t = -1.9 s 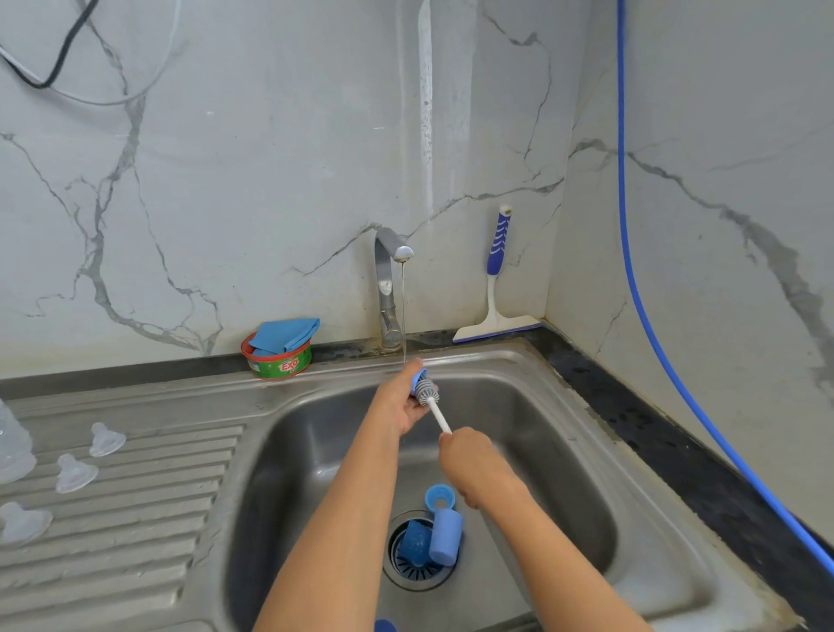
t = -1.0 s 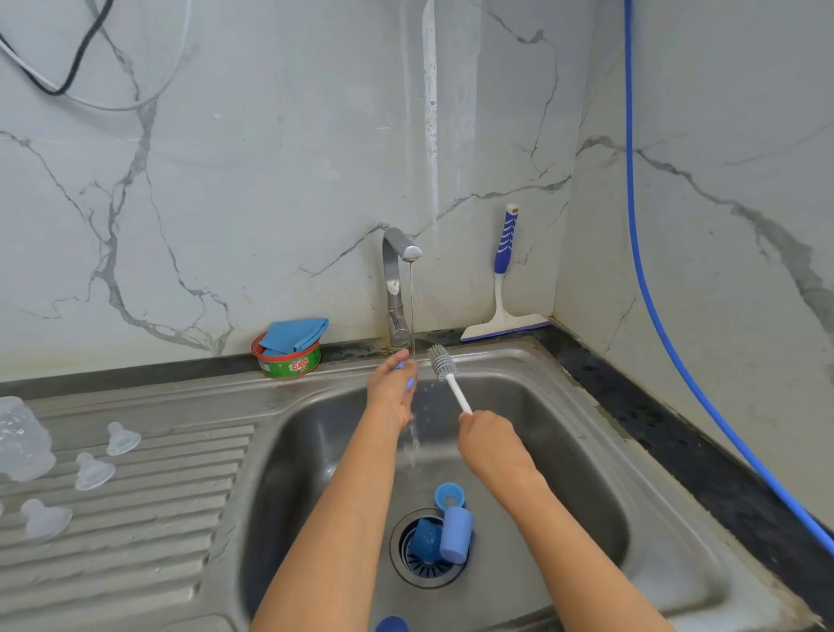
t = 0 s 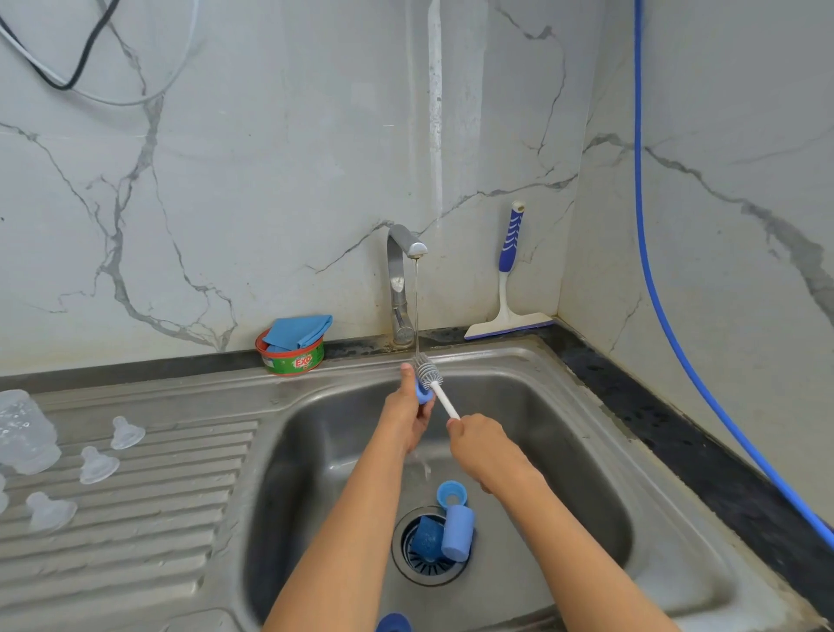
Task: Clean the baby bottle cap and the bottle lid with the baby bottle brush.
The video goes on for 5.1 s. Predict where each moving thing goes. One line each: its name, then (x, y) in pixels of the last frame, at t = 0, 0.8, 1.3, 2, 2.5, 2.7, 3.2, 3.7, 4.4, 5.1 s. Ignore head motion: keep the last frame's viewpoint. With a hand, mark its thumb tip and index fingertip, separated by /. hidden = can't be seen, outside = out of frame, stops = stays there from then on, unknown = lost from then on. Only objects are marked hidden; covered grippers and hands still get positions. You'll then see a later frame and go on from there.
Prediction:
periwinkle blue bottle ring: (422, 391) (423, 383) (410, 381) (410, 374) (414, 385) (405, 365) (416, 365) (424, 370) (428, 379) (416, 392)
left hand: (407, 363)/(432, 384) (431, 360)/(434, 374) (410, 374)/(417, 379) (401, 354)/(417, 364) (398, 359)/(425, 380) (390, 340)/(416, 370) (420, 350)/(428, 375) (430, 356)/(427, 376) (428, 358)/(427, 384) (432, 407)/(420, 384)
right hand: (457, 420)/(453, 440) (477, 415)/(471, 428) (459, 421)/(461, 442) (486, 431)/(476, 424) (460, 423)/(461, 445) (456, 426)/(459, 452) (448, 420)/(455, 448) (473, 433)/(467, 428) (454, 427)/(459, 452) (473, 429)/(471, 435)

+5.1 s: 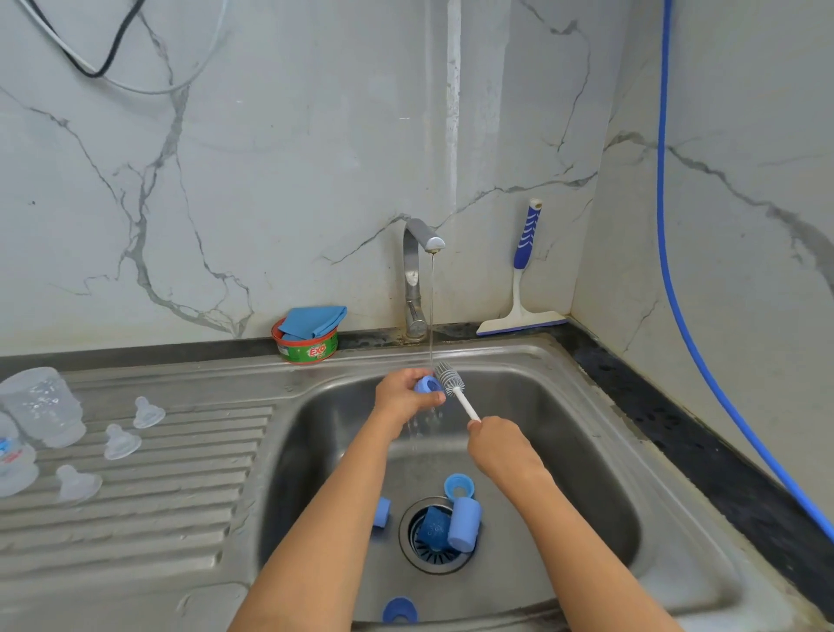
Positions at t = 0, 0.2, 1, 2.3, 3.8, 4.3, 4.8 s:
white and grey bottle brush: (465, 403) (462, 405) (403, 412) (429, 403) (472, 399) (459, 398) (441, 398)
periwinkle blue bottle ring: (427, 384) (414, 377) (288, 381) (210, 399) stops
sky blue bottle ring: (459, 486) (459, 486) (459, 486) (459, 486) (433, 384) (422, 373) (410, 383)
left hand: (443, 401)/(432, 377) (432, 386)/(420, 371) (307, 383)/(287, 380) (396, 438)/(393, 428) (427, 373)/(434, 381) (417, 363)/(423, 366) (407, 374)/(417, 379)
right hand: (484, 424)/(481, 429) (488, 426)/(478, 419) (417, 428)/(426, 449) (441, 424)/(450, 434) (489, 421)/(492, 425) (475, 419)/(477, 433) (471, 420)/(465, 424)

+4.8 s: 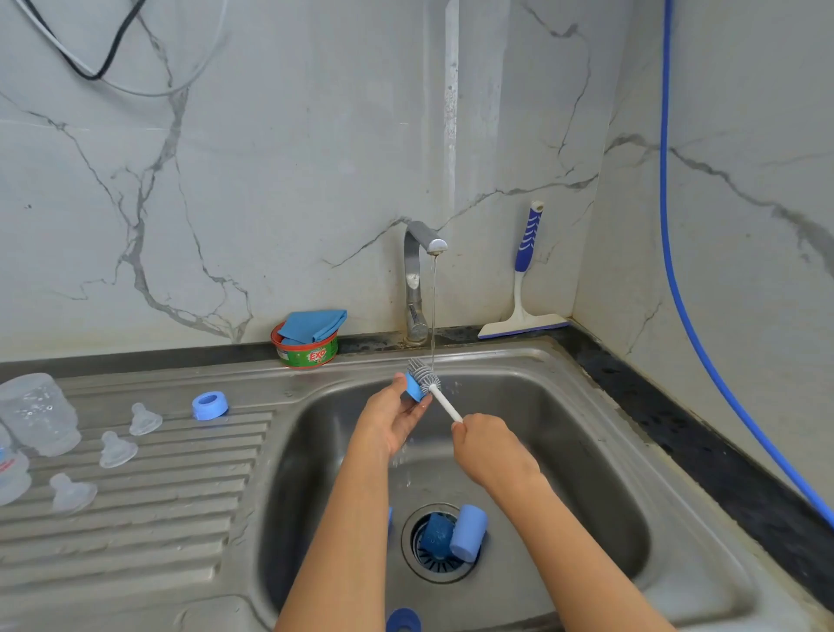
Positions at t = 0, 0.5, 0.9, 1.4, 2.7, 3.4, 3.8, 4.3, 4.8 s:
white and grey bottle brush: (444, 403) (424, 399) (443, 388) (434, 389) (437, 406) (434, 408) (434, 404) (443, 400) (456, 404)
sky blue bottle ring: (412, 387) (395, 389) (414, 374) (396, 372) (398, 390) (405, 394) (399, 384) (407, 385) (418, 394)
left hand: (409, 378)/(419, 383) (394, 369)/(403, 373) (405, 362)/(412, 365) (396, 361)/(392, 359) (405, 385)/(390, 379) (400, 380)/(405, 382) (396, 383)/(406, 381) (408, 375)/(417, 375) (418, 389)/(424, 375)
right hand: (475, 425)/(469, 428) (443, 416)/(450, 432) (460, 409)/(463, 421) (451, 406)/(458, 419) (456, 424)/(461, 432) (460, 429)/(457, 430) (457, 431)/(454, 427) (466, 424)/(462, 423) (484, 427)/(478, 420)

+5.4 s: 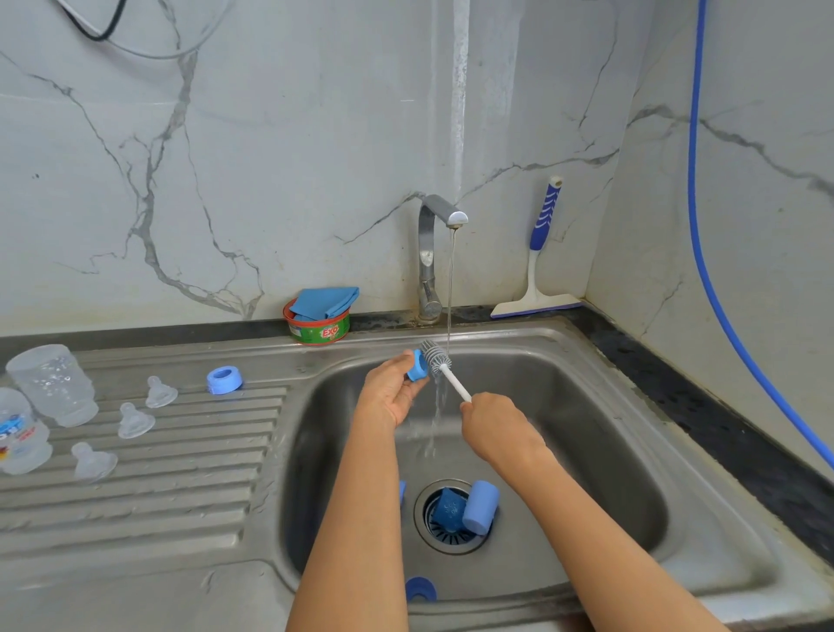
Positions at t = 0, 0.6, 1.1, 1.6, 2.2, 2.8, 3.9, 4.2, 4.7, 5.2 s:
white and grey bottle brush: (455, 382) (456, 374) (466, 378) (477, 373) (479, 378) (462, 384) (471, 390) stops
sky blue bottle ring: (417, 365) (424, 369) (429, 365) (434, 354) (439, 356) (425, 355) (439, 357) (454, 362) (450, 361) (462, 374)
left hand: (416, 358)/(419, 358) (419, 345)/(428, 355) (420, 343)/(434, 354) (429, 335)/(440, 353) (431, 333)/(445, 349) (422, 338)/(446, 361) (433, 342)/(452, 364) (453, 344)/(460, 361) (451, 343)/(470, 360) (461, 357)/(462, 373)
right hand: (482, 407)/(474, 402) (476, 395)/(474, 409) (484, 397)/(482, 413) (500, 394)/(495, 405) (498, 397)/(497, 410) (476, 398)/(480, 421) (488, 409)/(494, 430) (497, 405)/(493, 410) (463, 388)/(481, 404) (479, 422)/(474, 421)

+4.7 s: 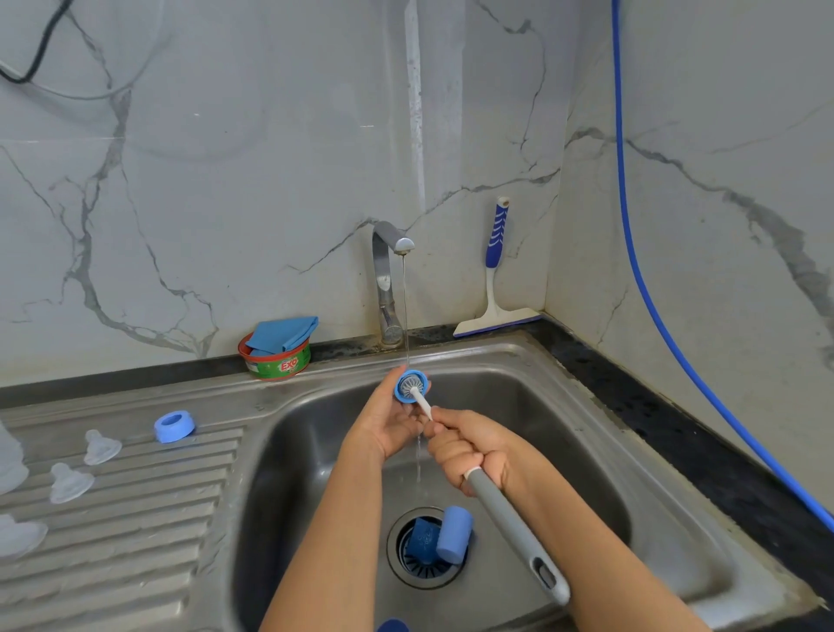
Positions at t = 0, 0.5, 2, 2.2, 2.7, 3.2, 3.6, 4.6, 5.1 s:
white and grey bottle brush: (433, 420) (432, 419) (421, 418) (421, 419) (418, 422) (417, 414) (431, 419) (455, 403) (464, 402)
sky blue bottle ring: (412, 386) (425, 397) (408, 383) (408, 385) (398, 388) (402, 383) (417, 377) (402, 383) (406, 386)
left hand: (411, 367)/(432, 382) (424, 380)/(425, 397) (397, 371)/(411, 383) (395, 372)/(409, 385) (387, 377)/(401, 390) (398, 373)/(416, 382) (409, 366)/(417, 376) (419, 377)/(404, 377) (417, 397)/(410, 368)
right hand: (423, 414)/(440, 430) (443, 447)/(439, 446) (419, 426)/(431, 442) (418, 429)/(433, 445) (418, 434)/(430, 451) (430, 441)/(431, 461) (440, 444)/(440, 463) (469, 425)/(468, 443) (481, 426)/(470, 430)

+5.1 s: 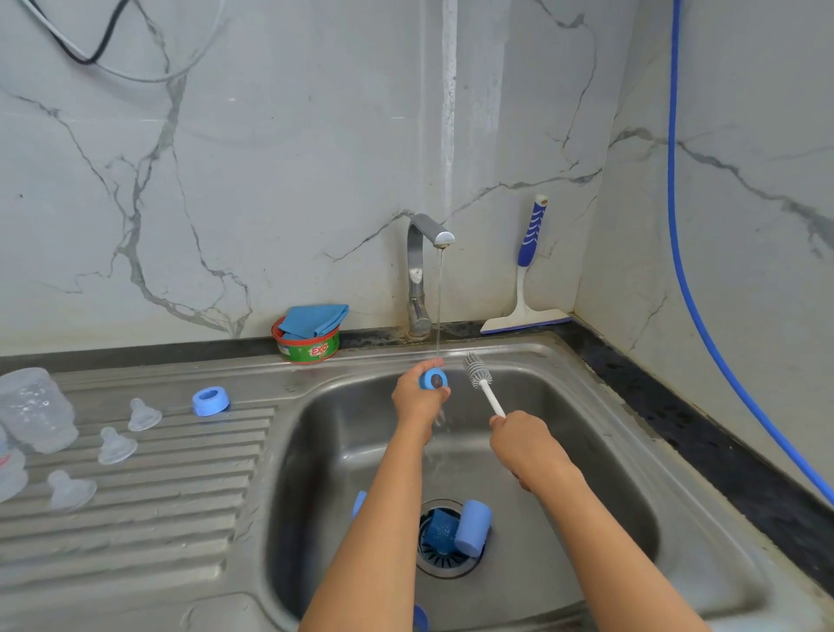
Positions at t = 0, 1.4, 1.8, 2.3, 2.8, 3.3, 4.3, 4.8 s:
white and grey bottle brush: (493, 399) (354, 421) (403, 402) (449, 423) (450, 424) (456, 421) (481, 400) (456, 415)
sky blue bottle ring: (434, 379) (189, 421) (186, 432) stops
periwinkle blue bottle ring: (420, 619) (420, 619) (420, 619) (420, 619) (420, 619) (421, 577) (437, 384) (416, 413)
left hand: (444, 390)/(439, 362) (206, 425)/(179, 418) (286, 393)/(248, 379) (437, 538)/(437, 496) (438, 568)/(417, 543) (444, 572)/(422, 570) (439, 392)/(437, 376) (410, 397)/(413, 409)
right hand: (510, 423)/(497, 427) (373, 442)/(381, 467) (420, 421)/(427, 447) (462, 441)/(465, 461) (462, 445)/(465, 460) (471, 442)/(469, 454) (490, 422)/(488, 436) (472, 431)/(473, 454)

